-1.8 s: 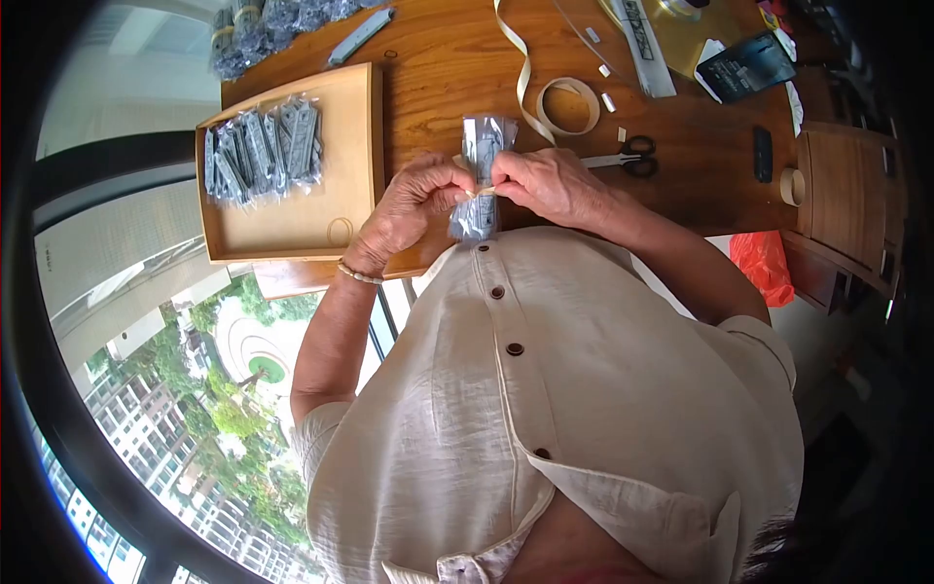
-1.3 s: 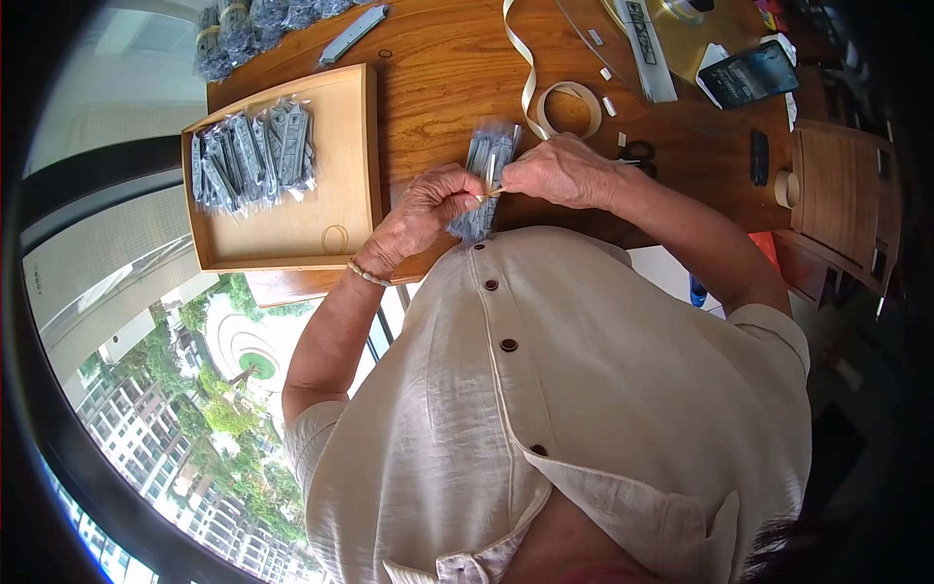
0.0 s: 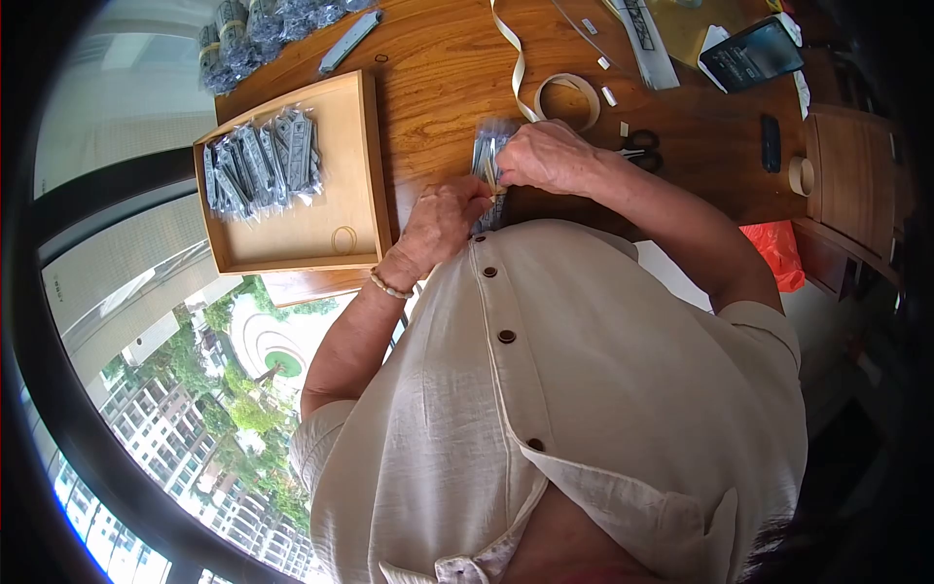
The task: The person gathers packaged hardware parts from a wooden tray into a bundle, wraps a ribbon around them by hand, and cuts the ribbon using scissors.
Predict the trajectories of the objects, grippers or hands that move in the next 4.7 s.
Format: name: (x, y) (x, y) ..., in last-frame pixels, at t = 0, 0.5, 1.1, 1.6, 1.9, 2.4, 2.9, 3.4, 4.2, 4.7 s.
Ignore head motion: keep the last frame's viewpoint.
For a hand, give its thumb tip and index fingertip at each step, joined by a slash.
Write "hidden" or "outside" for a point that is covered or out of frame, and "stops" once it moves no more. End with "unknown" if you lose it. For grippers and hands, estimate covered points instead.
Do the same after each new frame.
black-handled scissors: (628, 153) (628, 153) (618, 156) (613, 160) (618, 162) (610, 186) (582, 178) (572, 171) (573, 177) (576, 178)
long cream ribbon: (520, 64) (519, 64) (511, 80) (525, 75) (535, 68) (539, 57) (518, 46) (514, 46) (539, 53) (545, 54)
left hand: (488, 204)/(483, 197) (486, 205)/(484, 197) (490, 202)/(475, 199) (511, 191)/(473, 181) (505, 183)/(472, 175) (487, 175)/(473, 176) (483, 175)/(468, 176) (484, 178)/(472, 178) (492, 184)/(482, 175) (503, 182)/(492, 185)
right hand: (506, 183)/(521, 172) (509, 178)/(523, 171) (656, 162)/(658, 155) (651, 160)/(649, 155) (651, 176)/(655, 168) (640, 207)/(637, 183) (610, 198)/(607, 168) (593, 187)/(590, 159) (590, 196)/(585, 167) (586, 191)/(583, 166)

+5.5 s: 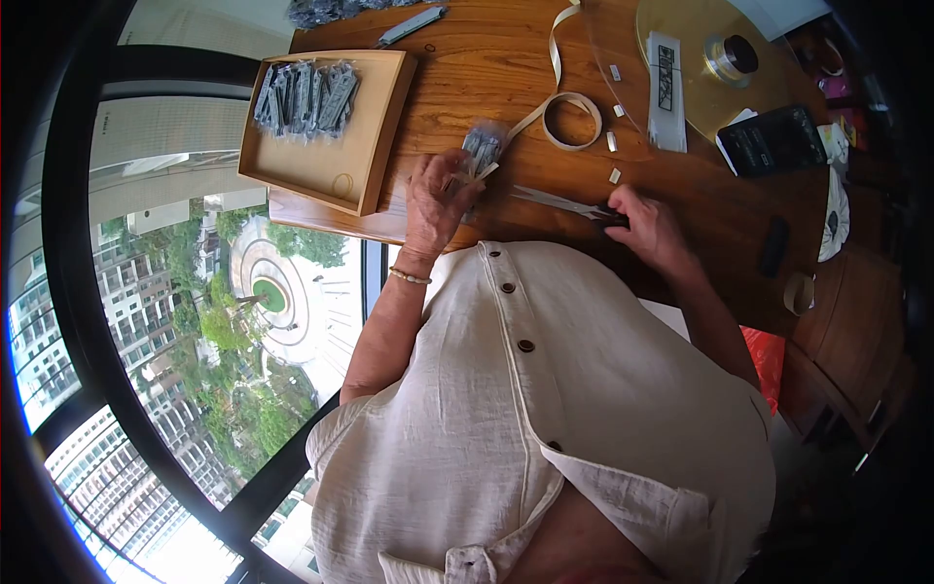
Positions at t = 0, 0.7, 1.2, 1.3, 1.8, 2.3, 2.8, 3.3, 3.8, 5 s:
bundle of packaged hardware parts: (476, 166) (472, 202) (500, 209) (499, 216) (510, 244) (513, 209) (510, 213) (459, 152) (429, 139) outside
left hand: (482, 188)/(463, 158) (490, 241)/(472, 187) (483, 266)/(469, 193) (485, 271)/(471, 203) (483, 273)/(484, 245) (487, 225)/(481, 167) (488, 241)/(481, 200) (422, 179)/(494, 183) (396, 139)/(464, 165) (316, 170)/(340, 162)
right hand: (609, 228)/(616, 207) (510, 210)/(453, 164) (533, 219)/(519, 186) (534, 222)/(520, 190) (533, 259)/(538, 227) (522, 229)/(554, 203) (519, 196)/(533, 180) (485, 174)/(477, 185) (438, 167)/(441, 178) outside

